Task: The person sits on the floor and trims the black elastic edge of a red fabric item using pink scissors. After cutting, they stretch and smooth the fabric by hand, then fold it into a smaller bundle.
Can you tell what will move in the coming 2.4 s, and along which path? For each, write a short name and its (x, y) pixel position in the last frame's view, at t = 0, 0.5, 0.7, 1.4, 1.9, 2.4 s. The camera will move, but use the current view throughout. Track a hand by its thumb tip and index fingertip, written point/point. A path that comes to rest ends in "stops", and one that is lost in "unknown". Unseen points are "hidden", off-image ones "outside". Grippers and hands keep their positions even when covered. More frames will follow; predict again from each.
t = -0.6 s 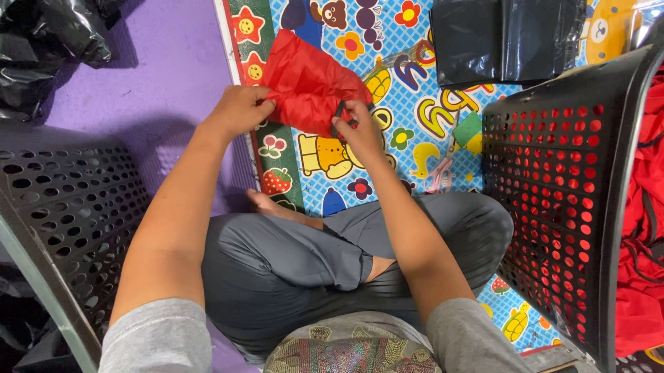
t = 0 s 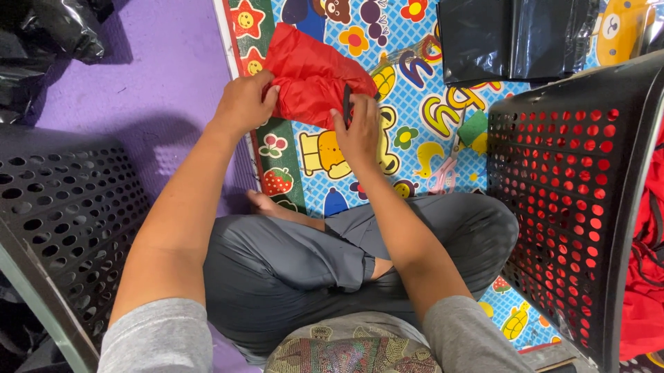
left hand: (277, 90)/(273, 86) (275, 88)/(266, 95) (275, 87)/(267, 95) (265, 80)/(270, 76) (272, 125)/(276, 81) (272, 106)/(282, 90)
right hand: (332, 111)/(348, 101) (342, 96)/(347, 94) (338, 97)/(341, 92) (312, 132)/(342, 97) (329, 132)/(331, 115) (335, 134)/(347, 113)

